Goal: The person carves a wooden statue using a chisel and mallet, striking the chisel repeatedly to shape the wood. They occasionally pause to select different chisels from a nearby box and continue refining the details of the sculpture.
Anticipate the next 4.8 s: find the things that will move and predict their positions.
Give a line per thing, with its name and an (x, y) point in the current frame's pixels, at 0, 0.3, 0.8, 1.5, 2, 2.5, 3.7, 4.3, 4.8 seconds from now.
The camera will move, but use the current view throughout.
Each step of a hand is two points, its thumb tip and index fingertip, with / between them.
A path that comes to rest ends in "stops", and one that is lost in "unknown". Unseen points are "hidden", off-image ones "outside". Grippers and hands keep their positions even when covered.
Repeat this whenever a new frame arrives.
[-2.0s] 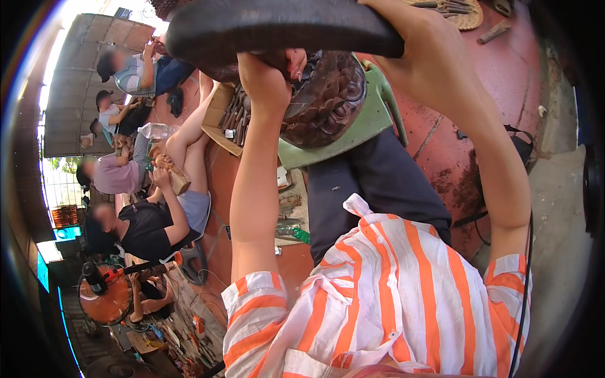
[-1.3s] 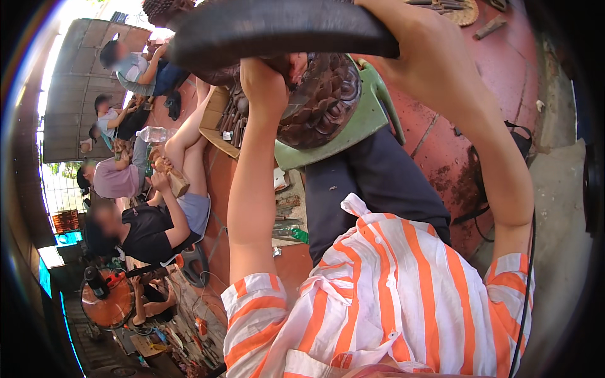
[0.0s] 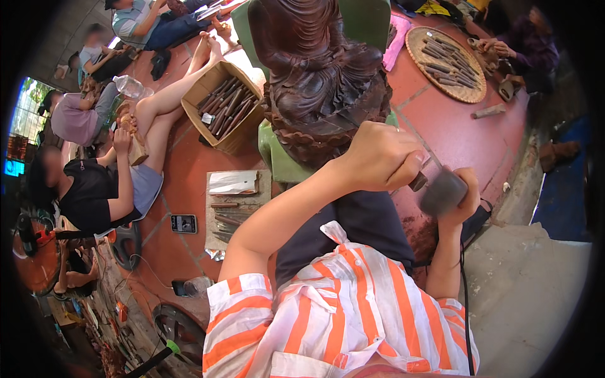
dark wooden mallet: (443, 194) (435, 211) (482, 217) (469, 188) (426, 186) (440, 218) (464, 196) (428, 197) (430, 220)
wooden-handled chisel: (388, 161) (388, 160) (397, 166) (392, 145) (384, 154) (379, 155) (385, 146) (369, 159) (353, 172)
left hand: (416, 155)/(406, 159) (415, 161)/(401, 161) (428, 167)/(416, 169) (417, 132)/(410, 142) (412, 157)/(400, 160) (409, 171)/(396, 169) (414, 139)/(404, 146) (398, 167)/(388, 169) (382, 223)/(365, 209)
right hand: (447, 170)/(453, 177) (434, 176)/(444, 179) (454, 183)/(464, 191) (444, 171)/(449, 172) (429, 176)/(439, 177) (429, 182)/(441, 186) (433, 176)/(441, 174) (426, 177)/(439, 180) (424, 187)/(435, 192)

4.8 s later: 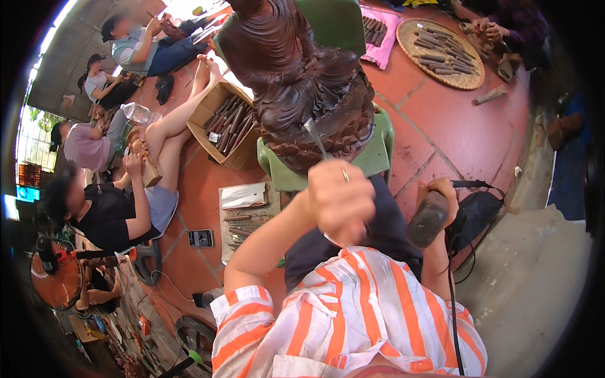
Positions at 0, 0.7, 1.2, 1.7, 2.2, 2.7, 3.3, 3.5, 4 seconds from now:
dark wooden mallet: (429, 215) (452, 198) (459, 194) (425, 236) (398, 219) (401, 240) (383, 249) (371, 260) (367, 264)
wooden-handled chisel: (334, 175) (347, 178) (354, 166) (339, 175) (327, 182) (328, 182) (329, 182) (319, 180) (317, 184)
left hand: (364, 222)/(352, 210) (391, 212)/(373, 197) (382, 164)/(372, 172) (360, 178)/(351, 183) (343, 187)/(338, 194) (387, 197)/(377, 194) (339, 188)/(336, 189) (324, 184)/(326, 190) (326, 188)/(325, 192)
right hand: (420, 182)/(431, 186) (423, 179)/(433, 180) (426, 178)/(432, 185) (417, 177)/(432, 183) (416, 174)/(414, 182) (416, 185)/(425, 190) (410, 238)/(407, 218) (403, 234)/(395, 221) (392, 225)/(387, 223)

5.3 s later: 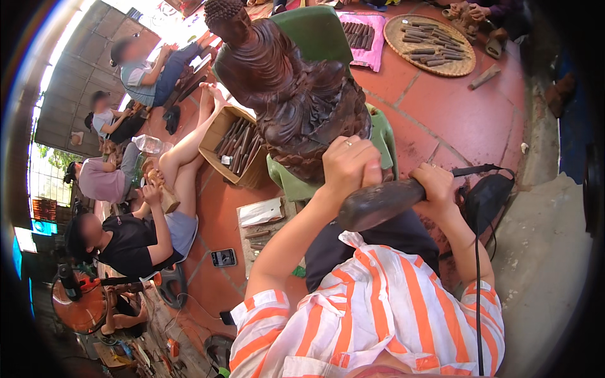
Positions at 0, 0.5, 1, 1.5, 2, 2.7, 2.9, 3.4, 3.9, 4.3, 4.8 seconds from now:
dark wooden mallet: (392, 198) (449, 178) (421, 133) (342, 110) (343, 109) (359, 119) (362, 121) (361, 126) (362, 113) (358, 110) (376, 116)
wooden-handled chisel: (348, 163) (279, 191) (264, 141) (274, 134) hidden hidden hidden hidden hidden hidden hidden
left hand: (377, 158)/(370, 165) (234, 195)/(295, 204) (225, 118)/(264, 147) (239, 110)/(281, 113) (233, 99)/(269, 106) (235, 103)/(257, 84) (235, 104)/(266, 93) (292, 124)/(289, 111) (259, 91)/(285, 97) (221, 101)/(258, 108) (268, 94)/(290, 82)
right hand: (402, 185)/(413, 178) (411, 192)/(423, 175) (418, 188)/(429, 155) (390, 150)/(387, 109) (403, 130)/(395, 99) (419, 145)/(418, 112) (419, 145)/(418, 112) (406, 134)/(384, 106) (410, 124)/(387, 90) (414, 132)/(399, 91) (417, 138)/(427, 115)

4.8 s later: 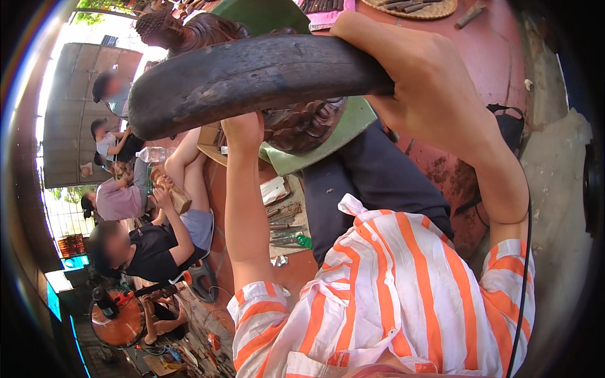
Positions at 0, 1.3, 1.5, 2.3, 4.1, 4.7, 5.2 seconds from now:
dark wooden mallet: (298, 68) (313, 58) (317, 60) (335, 50) (313, 93) (297, 93) (311, 63)
left hand: (218, 81)/(239, 63) (231, 70)/(244, 52) (243, 69)/(251, 52) (271, 50)/(293, 58) (245, 96)/(239, 77) (263, 98)/(252, 83) (164, 76)/(181, 98)
right hand: (365, 79)/(354, 48) (374, 86)/(360, 43) (381, 86)/(370, 51) (367, 73)/(363, 41) (366, 95)/(352, 66) (360, 95)/(337, 70) (371, 84)/(353, 48)

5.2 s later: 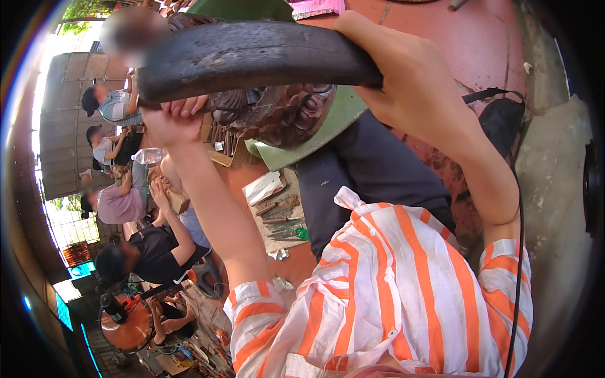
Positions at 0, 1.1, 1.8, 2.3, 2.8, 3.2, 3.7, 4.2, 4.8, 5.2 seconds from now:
dark wooden mallet: (288, 53) (267, 130) (310, 46) (334, 41) (413, 25) (432, 31) (437, 41) (440, 82) (398, 75) (454, 92)
wooden-handled chisel: (203, 102) hidden (176, 135) (205, 132) (333, 130) (326, 77) (315, 102) (301, 102) (297, 105) (306, 104)
left hand: (142, 82)/(160, 102) (220, 117)/(240, 99) (132, 120)/(162, 147) (167, 126)/(211, 139) (415, 168)/(381, 136) (369, 59)/(358, 66) (340, 68)/(337, 90) (314, 71)/(320, 92) (307, 72)/(314, 95) (317, 77)/(320, 97)
right hand: (358, 71)/(333, 32) (346, 93)/(314, 74) (388, 71)/(374, 42) (395, 78)/(379, 46) (408, 78)/(412, 54) (420, 79)/(425, 57) (410, 90)/(418, 74) (400, 84)/(402, 76) (387, 76)/(390, 78) (389, 79)/(397, 83)

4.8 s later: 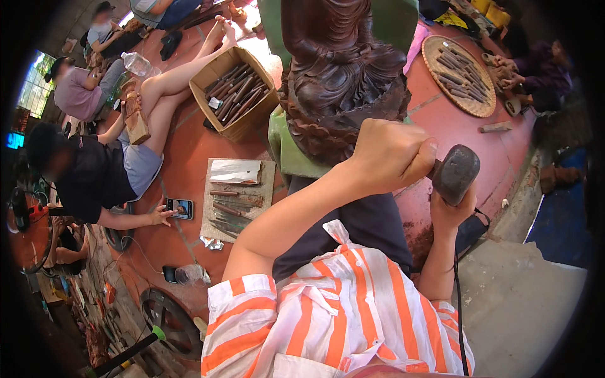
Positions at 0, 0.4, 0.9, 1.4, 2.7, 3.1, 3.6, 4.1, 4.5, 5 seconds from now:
dark wooden mallet: (455, 178) (482, 214) (473, 212) (458, 206) (473, 186) (476, 182) (450, 154) (448, 154) (467, 166) (516, 158)
wooden-handled chisel: (395, 151) (397, 155) (393, 153) (388, 154) (403, 138) (408, 131) (404, 129) (401, 132) (407, 184) (322, 86)
left hand: (430, 142)/(411, 154) (427, 147)/(409, 157) (422, 149)/(406, 154) (417, 151)/(400, 154) (442, 134)/(424, 141) (443, 119)/(425, 132) (436, 120)/(421, 130) (432, 127)/(415, 136) (447, 248)/(435, 227) (294, 19)/(324, 93)
right hand: (446, 172)/(450, 176) (447, 175)/(452, 183) (437, 181)/(448, 182) (428, 179)/(438, 178) (437, 178)/(441, 185) (437, 177)/(442, 183) (435, 168)/(440, 171) (425, 167)/(433, 168) (428, 175)/(434, 180) (462, 155)/(469, 157)

